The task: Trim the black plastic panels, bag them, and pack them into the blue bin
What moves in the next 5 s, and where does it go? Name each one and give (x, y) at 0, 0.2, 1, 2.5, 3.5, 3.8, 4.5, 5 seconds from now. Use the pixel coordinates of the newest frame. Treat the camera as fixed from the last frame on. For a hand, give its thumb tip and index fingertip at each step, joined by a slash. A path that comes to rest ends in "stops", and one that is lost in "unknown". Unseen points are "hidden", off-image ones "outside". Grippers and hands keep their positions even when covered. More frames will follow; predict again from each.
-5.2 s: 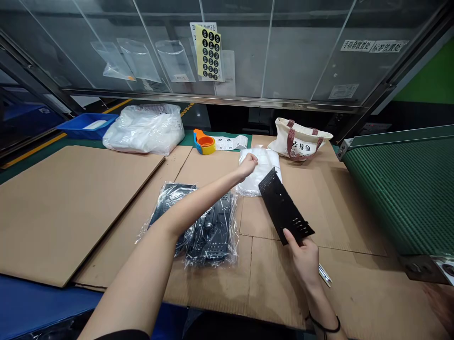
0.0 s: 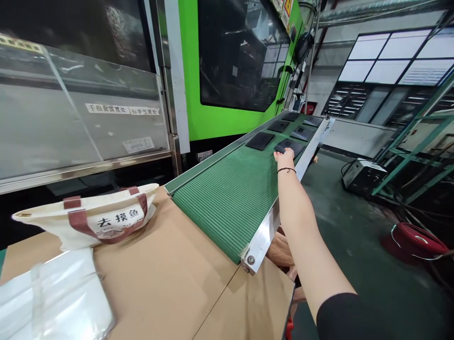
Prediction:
black plastic panel: (290, 147) (290, 146) (174, 319) hidden hidden hidden hidden hidden
right hand: (287, 144)/(284, 147) (289, 140)/(286, 143) outside outside outside outside outside unknown

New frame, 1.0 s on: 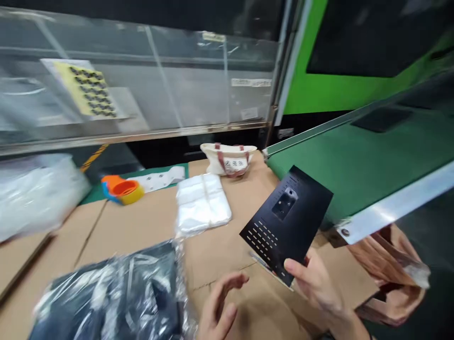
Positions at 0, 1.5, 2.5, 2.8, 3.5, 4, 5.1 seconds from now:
black plastic panel: (287, 223) (213, 289) (211, 287) (200, 294) (188, 294) (192, 288) (212, 290)
right hand: (281, 260)/(276, 247) (260, 252)/(250, 252) (263, 253)/(243, 260) (255, 267)/(237, 274) (234, 292)/(238, 250) (229, 298)/(255, 237) (240, 299)/(232, 285)

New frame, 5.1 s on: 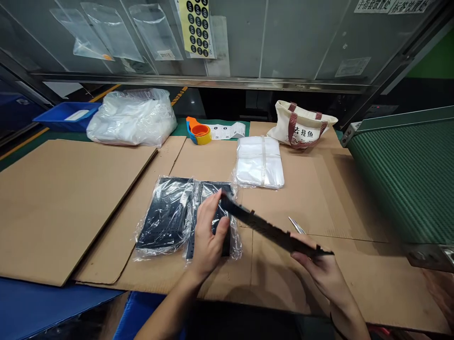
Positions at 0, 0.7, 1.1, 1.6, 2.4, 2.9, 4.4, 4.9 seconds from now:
black plastic panel: (273, 230) (324, 217) (315, 214) (305, 207) (289, 197) (277, 196) (279, 212) (284, 196)
clear plastic bag: hidden (260, 163) (260, 163) (259, 163) (256, 163) (256, 163) (261, 182) (282, 193)
left hand: (227, 217)/(223, 193) (246, 177)/(248, 175) (249, 170)/(251, 170) (251, 170)/(255, 170) (257, 170)/(252, 173) (255, 160)/(251, 162) (301, 199)/(301, 182) (312, 234)/(321, 215)
right hand: (293, 248)/(286, 235) (344, 237)/(339, 226) (334, 231)/(326, 221) unknown

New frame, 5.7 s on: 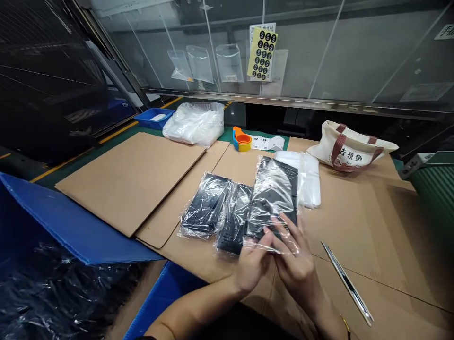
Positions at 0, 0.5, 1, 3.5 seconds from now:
black plastic panel: (274, 200) (255, 199) (213, 197) (206, 204)
clear plastic bag: (274, 202) (255, 201) (213, 199) (206, 205)
left hand: (272, 235)/(280, 227) (253, 228)/(252, 230) (212, 217)/(203, 223) (301, 250)/(308, 240)
right hand: (277, 249)/(265, 232) (274, 241)/(274, 230) (251, 268)/(243, 275) outside

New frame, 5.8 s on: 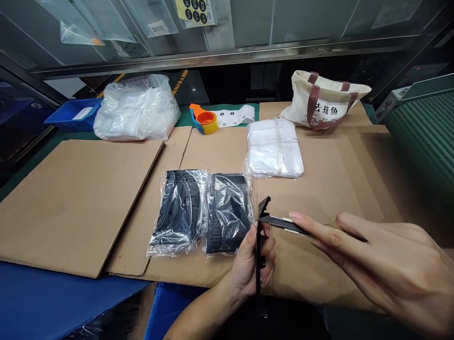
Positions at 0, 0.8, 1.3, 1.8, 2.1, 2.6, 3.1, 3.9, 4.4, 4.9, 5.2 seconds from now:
black plastic panel: (260, 250) (262, 250) (259, 227) (285, 224) (288, 225) (297, 224) (301, 226) (275, 223) (278, 223) (281, 222) (287, 223)
silver utility knife: (291, 226) (292, 228) (328, 236) hidden hidden hidden hidden hidden hidden hidden hidden
left hand: (254, 225)/(265, 236) (257, 224)/(270, 235) (227, 221)/(223, 207) (249, 241)/(257, 224) (229, 223)/(245, 229) (230, 215)/(240, 208) (233, 216)/(240, 207) (226, 215)/(226, 201) (238, 233)/(216, 201) (241, 238)/(215, 205) (248, 247)/(221, 207)
right hand: (342, 244)/(302, 215) (342, 256)/(300, 225) (321, 233)/(319, 219) (341, 221)/(320, 218) (336, 213)/(324, 209) (359, 214)/(327, 207) (369, 219)/(331, 209) (325, 237)/(308, 228) (311, 242)/(354, 208) (315, 237)/(351, 204) (314, 234)/(342, 202)

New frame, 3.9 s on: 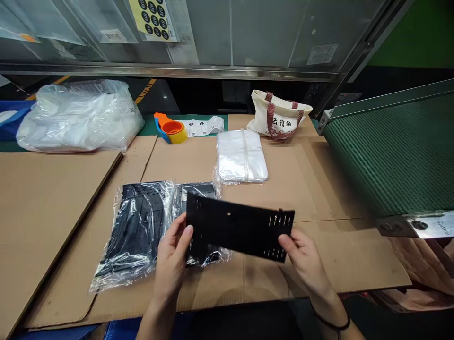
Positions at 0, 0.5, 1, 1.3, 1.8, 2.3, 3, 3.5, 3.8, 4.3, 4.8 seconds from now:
black plastic panel: (238, 228) (239, 227) (242, 226) (247, 226) (253, 232) (301, 198) (301, 197) (282, 193) (267, 191) (266, 192) (254, 218)
left hand: (188, 226)/(191, 212) (198, 243)/(175, 212) (203, 247)/(174, 217) (209, 255)/(180, 218) (192, 231)/(197, 206) (247, 173)/(247, 161) (229, 168)/(230, 172) (236, 172)/(232, 172) (239, 170)/(233, 172) (231, 144)/(230, 147) (235, 165)/(227, 171)
right hand: (280, 234)/(267, 228) (271, 241)/(299, 205) (274, 235)/(298, 202) (273, 233)/(293, 201) (284, 241)/(278, 235) (317, 217)/(313, 208) (313, 219)/(310, 217) (287, 221)/(285, 214) (272, 220)/(269, 218) (272, 218)/(271, 225) (286, 225)/(279, 221)

